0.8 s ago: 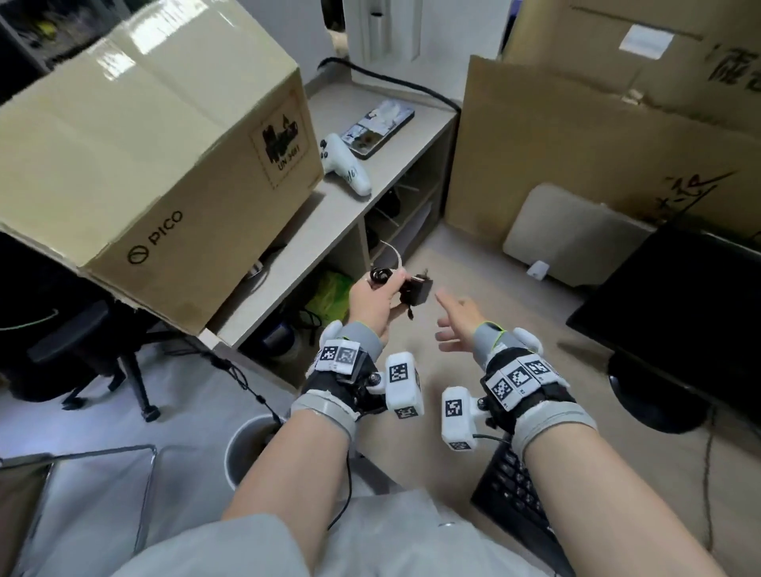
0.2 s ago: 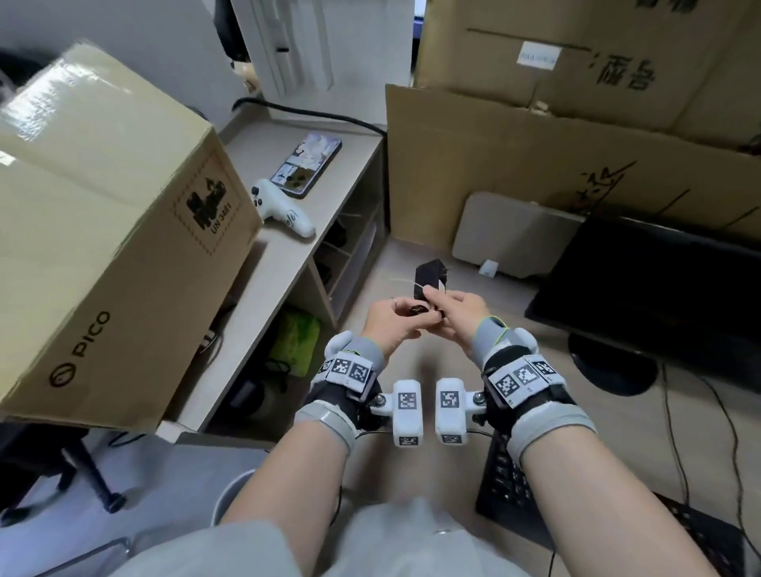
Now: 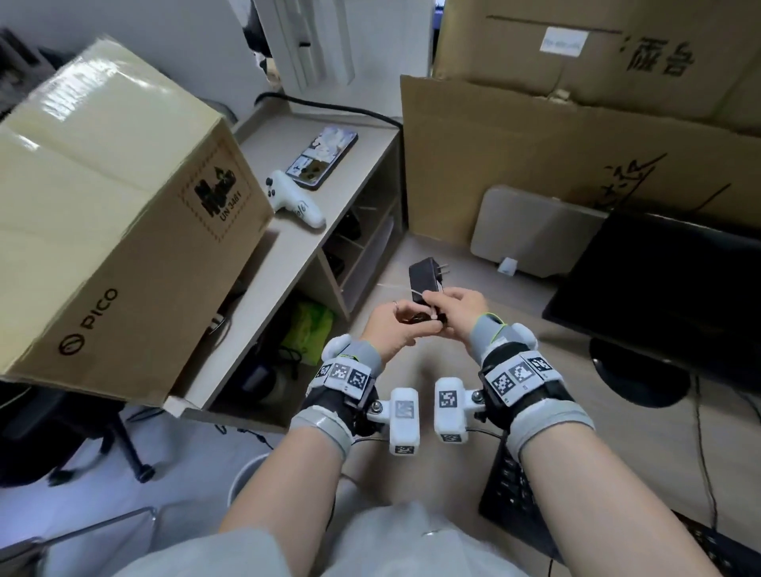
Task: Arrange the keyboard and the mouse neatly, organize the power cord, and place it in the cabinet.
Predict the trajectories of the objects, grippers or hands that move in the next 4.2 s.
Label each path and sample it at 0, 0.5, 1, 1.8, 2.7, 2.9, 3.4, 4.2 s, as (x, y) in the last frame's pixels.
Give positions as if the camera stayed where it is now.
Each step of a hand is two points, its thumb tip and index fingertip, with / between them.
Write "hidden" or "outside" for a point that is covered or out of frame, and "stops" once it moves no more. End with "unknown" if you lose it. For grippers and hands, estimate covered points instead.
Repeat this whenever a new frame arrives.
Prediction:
black power adapter with bundled cord: (426, 282) (402, 228) (404, 219) (406, 206) (404, 239) (415, 201) hidden hidden
left hand: (438, 325)/(432, 314) (371, 283)/(369, 282) (367, 280)/(371, 280) (389, 267)/(381, 272) (379, 250)/(358, 242) (380, 250)/(370, 244) (369, 274)/(366, 265) (368, 270)/(366, 267)
right hand: (425, 297)/(431, 300) (394, 240)/(404, 240) (375, 208)/(377, 208) (386, 216)/(403, 206) (405, 254)/(418, 244) (410, 213)/(423, 210) (376, 219)/(381, 218) (380, 221)/(385, 220)

